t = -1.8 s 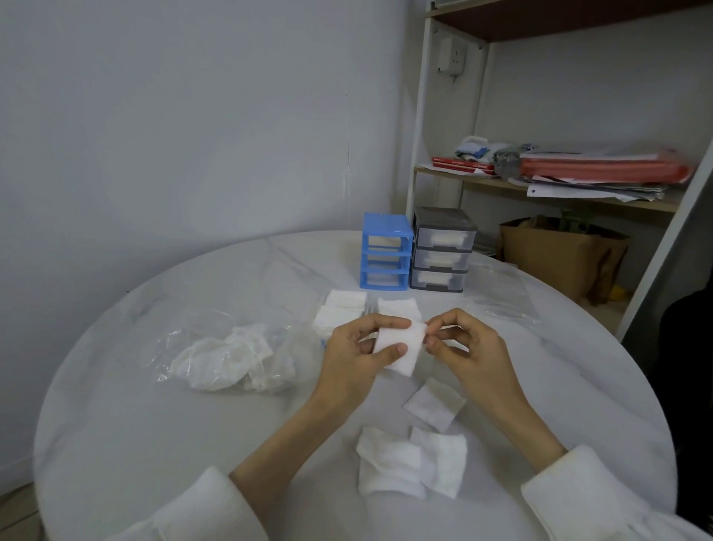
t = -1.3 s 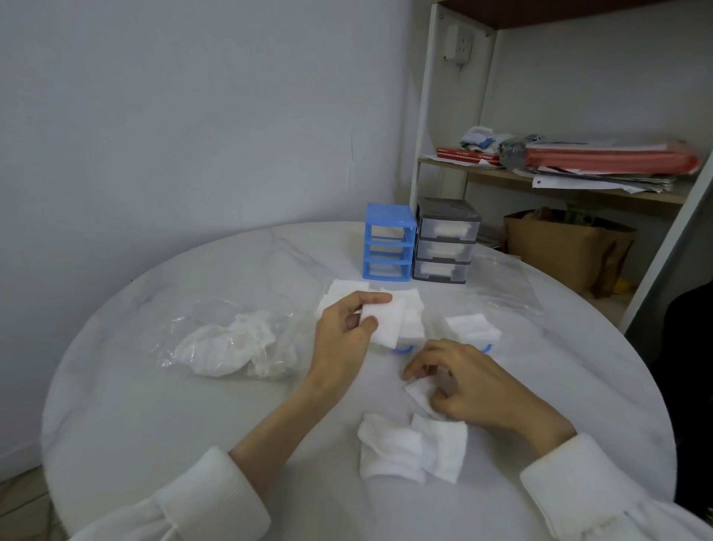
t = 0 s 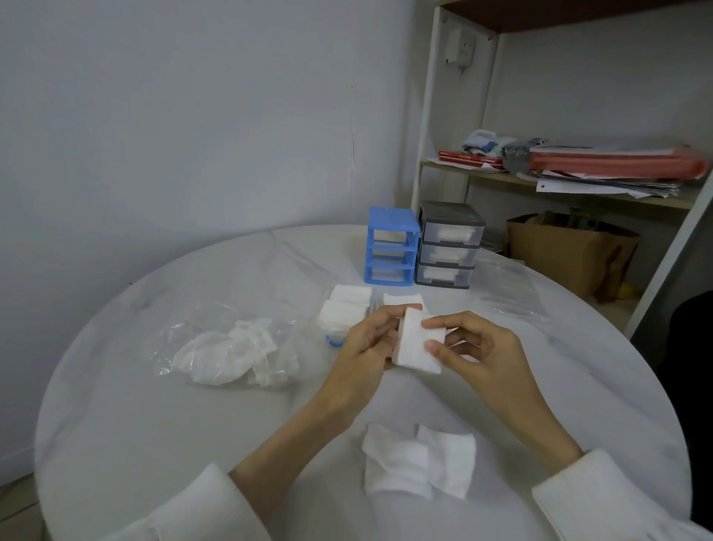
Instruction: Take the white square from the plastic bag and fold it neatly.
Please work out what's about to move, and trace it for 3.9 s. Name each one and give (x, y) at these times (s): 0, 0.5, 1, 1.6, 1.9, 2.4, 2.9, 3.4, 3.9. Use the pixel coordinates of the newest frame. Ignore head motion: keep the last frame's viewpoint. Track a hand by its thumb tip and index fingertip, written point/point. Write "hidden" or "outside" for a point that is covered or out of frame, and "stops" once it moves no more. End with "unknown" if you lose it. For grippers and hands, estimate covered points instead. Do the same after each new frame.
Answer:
stack of white cotton squares: (414, 340) (410, 339) (396, 340) (391, 337) (397, 342) (406, 351) (416, 349) (412, 327) (424, 330)
small pile of white cotton squares: (419, 461) (419, 461) (414, 459) (419, 384) (440, 338) (439, 338) (446, 335) (453, 324) (442, 328)
left hand: (394, 330)/(420, 311) (401, 332)/(401, 302) (377, 328)/(401, 321) (376, 328)/(399, 316) (387, 327)/(408, 315) (415, 318)/(427, 332) (422, 325)/(428, 328) (410, 331)/(400, 289) (414, 334)/(420, 316)
right hand: (425, 344)/(422, 326) (426, 345)/(423, 332) (407, 473)/(382, 425) (403, 388)/(415, 380) (426, 347)/(445, 335) (421, 350)/(446, 343) (444, 327)/(450, 313) (464, 309)/(465, 318) (447, 316)/(459, 333)

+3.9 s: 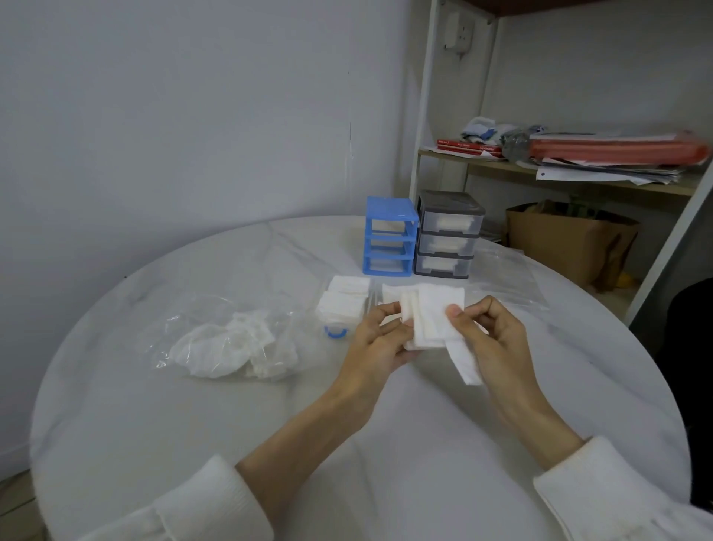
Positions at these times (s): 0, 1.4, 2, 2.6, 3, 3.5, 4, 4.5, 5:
stack of white cotton squares: (423, 320) (416, 321) (421, 326) (406, 335) (404, 339) (411, 354) (417, 349) (419, 347) (422, 345)
small pile of white cotton squares: (442, 318) (432, 323) (431, 330) (431, 354) (445, 345) (415, 337) (421, 344) (422, 344) hidden
left hand: (413, 323)/(420, 306) (399, 318)/(415, 309) (400, 311)/(422, 308) (403, 324)/(397, 312) (402, 333)/(396, 322) (407, 348)/(415, 331) (407, 321)/(423, 321) (403, 312)/(420, 316) (425, 340)/(419, 317)
right hand: (447, 305)/(459, 322) (440, 308)/(456, 328) (428, 316)/(446, 334) (419, 326)/(448, 335) (435, 318)/(445, 311) (428, 321)/(439, 324) (428, 321)/(443, 308) stops

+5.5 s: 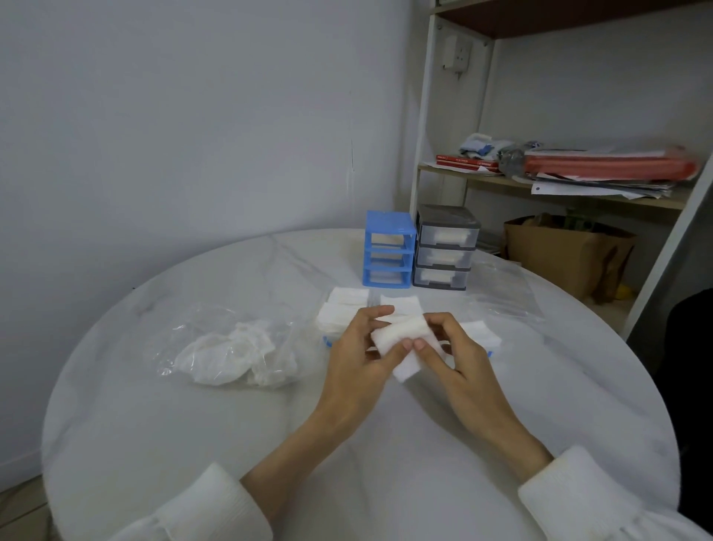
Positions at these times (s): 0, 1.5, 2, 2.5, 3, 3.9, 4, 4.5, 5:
stack of white cotton squares: (408, 345) (460, 330) (459, 333) (457, 334) (481, 335) stops
clear plastic bag of cotton squares: (232, 350) (232, 350) (232, 350) (232, 350) (232, 350) (253, 361) (255, 365) (270, 362) (271, 369)
crumpled bunch of white cotton squares: hidden hidden hidden hidden hidden (259, 362) (259, 366) (287, 362) (291, 366)
left hand: (409, 336)/(396, 306) (481, 323)/(462, 302) (459, 319)/(456, 304) (433, 298)/(443, 281) (296, 289)/(314, 277) (232, 350)/(242, 318) (232, 352)/(245, 320) (232, 358)/(261, 310) (260, 391)/(270, 344)
right hand: (412, 336)/(410, 324) (469, 296)/(469, 296) (465, 305)/(453, 300) (465, 301)/(447, 294) (350, 327)/(331, 330) (258, 369)/(244, 339) (257, 376)/(242, 351) (277, 366)/(292, 359) (283, 379)/(276, 366)

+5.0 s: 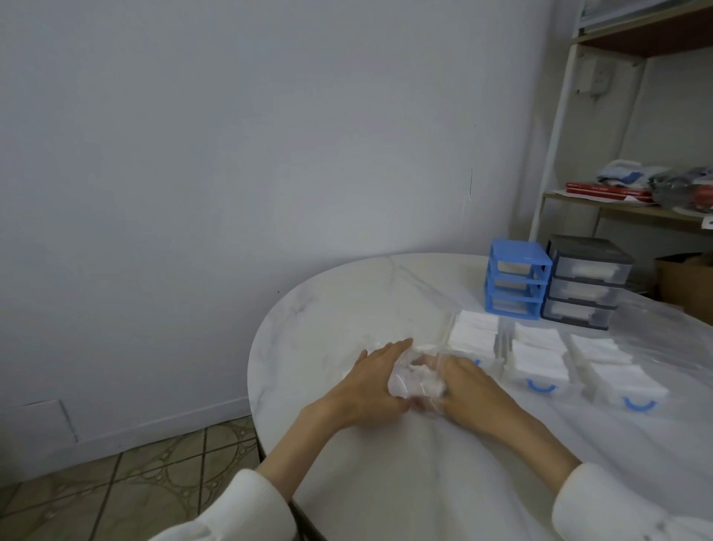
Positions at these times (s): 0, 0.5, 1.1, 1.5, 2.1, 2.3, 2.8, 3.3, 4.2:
clear plastic bag of cotton squares: (408, 377) (413, 367) (392, 354) stops
crumpled bunch of white cotton squares: (426, 377) (481, 383) (565, 363) (552, 348) (553, 343) (556, 342) (552, 343) (572, 360) (575, 364)
thin stack of white cotton squares: hidden hidden hidden (528, 313) (502, 310) (510, 322) (508, 328) (517, 312) (535, 318)
left hand: (404, 394)/(405, 355) (405, 377)/(422, 322) (480, 334)/(504, 314) (529, 309)/(532, 302) (488, 295)/(488, 291) (494, 315)/(520, 321) (522, 314)/(530, 327) (501, 294)/(510, 303) (500, 320)/(522, 308)
right hand: (419, 388)/(411, 375) (461, 387)/(460, 379) (545, 367)/(535, 343) (525, 343)/(525, 326) (539, 332)/(551, 316) (557, 343)/(552, 324) (548, 315)/(559, 331) (563, 326)/(553, 317) (553, 314)/(560, 334)

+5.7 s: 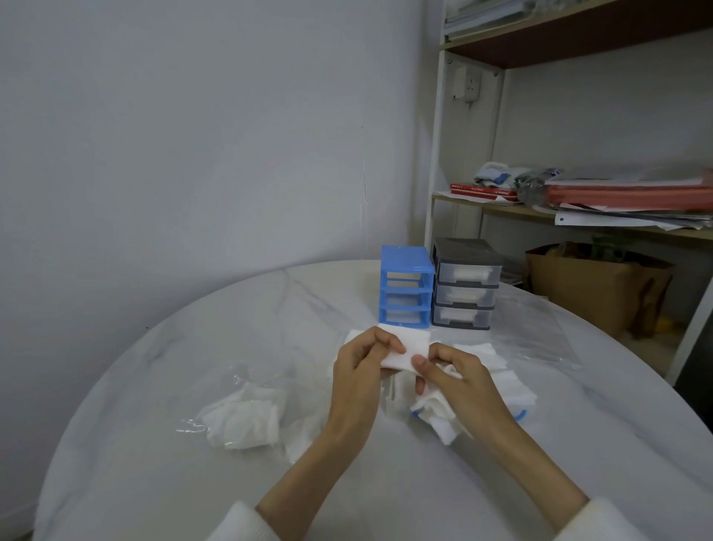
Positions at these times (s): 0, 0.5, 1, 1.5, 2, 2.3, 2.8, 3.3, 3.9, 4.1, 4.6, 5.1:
crumpled bunch of white cotton squares: (441, 411) (450, 372) (435, 368) (433, 387) (453, 397) (454, 396) (451, 405) (481, 405) (571, 416) (562, 418) stops
thin stack of white cotton squares: (403, 347) (391, 346) (387, 361) (406, 341) (403, 349) (425, 348) (422, 353) (431, 360) (514, 374) (513, 381) (500, 376) (501, 377)
left hand: (381, 347)/(398, 356) (386, 354)/(399, 328) (410, 345)/(417, 351) (432, 361)/(433, 348) (414, 341)/(401, 350) (396, 339)/(408, 339) (387, 339)/(411, 330) (413, 353)/(418, 327) (459, 361)/(489, 353) (506, 378)/(518, 346) (478, 492)/(497, 426) (490, 410)/(513, 360)
right hand: (409, 351)/(420, 375) (433, 349)/(438, 329) (425, 359)/(427, 329) (423, 377)/(432, 325) (436, 348)/(425, 352) (440, 341)/(445, 345) (426, 344)/(438, 355) (445, 349)/(452, 358) (527, 360)/(539, 389) (514, 365)/(517, 382) (506, 378)/(521, 380) (508, 380)/(519, 377)

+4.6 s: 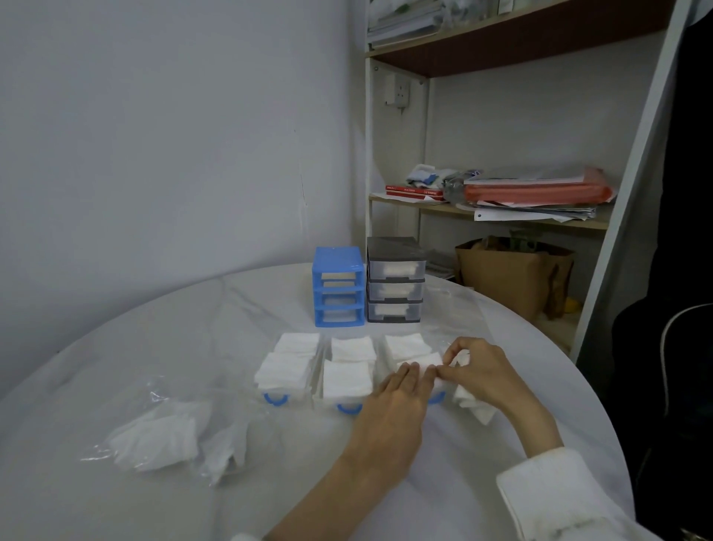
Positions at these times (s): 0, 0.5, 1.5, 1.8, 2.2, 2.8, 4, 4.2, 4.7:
crumpled bunch of white cotton squares: (474, 396) (475, 398) (424, 355) (408, 355) (422, 387) (440, 390) (428, 407) (427, 409) (426, 395)
white cotton square: hidden hidden hidden hidden (404, 341) (402, 340) (394, 355) (394, 357) (376, 348)
left hand: (405, 476)/(423, 411) (412, 396)/(431, 347) (413, 358)/(420, 332) (380, 344)/(395, 344) (409, 347)/(400, 346) (390, 347)/(384, 336) (374, 337)/(390, 333) (374, 332)/(392, 331) (369, 335)/(355, 326)
right hand: (428, 365)/(441, 365) (431, 366)/(440, 362) (410, 332)/(410, 319) (394, 361)/(395, 322) (393, 350)/(398, 331) (413, 322)/(417, 320) (394, 336)/(400, 334) (393, 336)/(399, 334) (403, 322)/(419, 324)

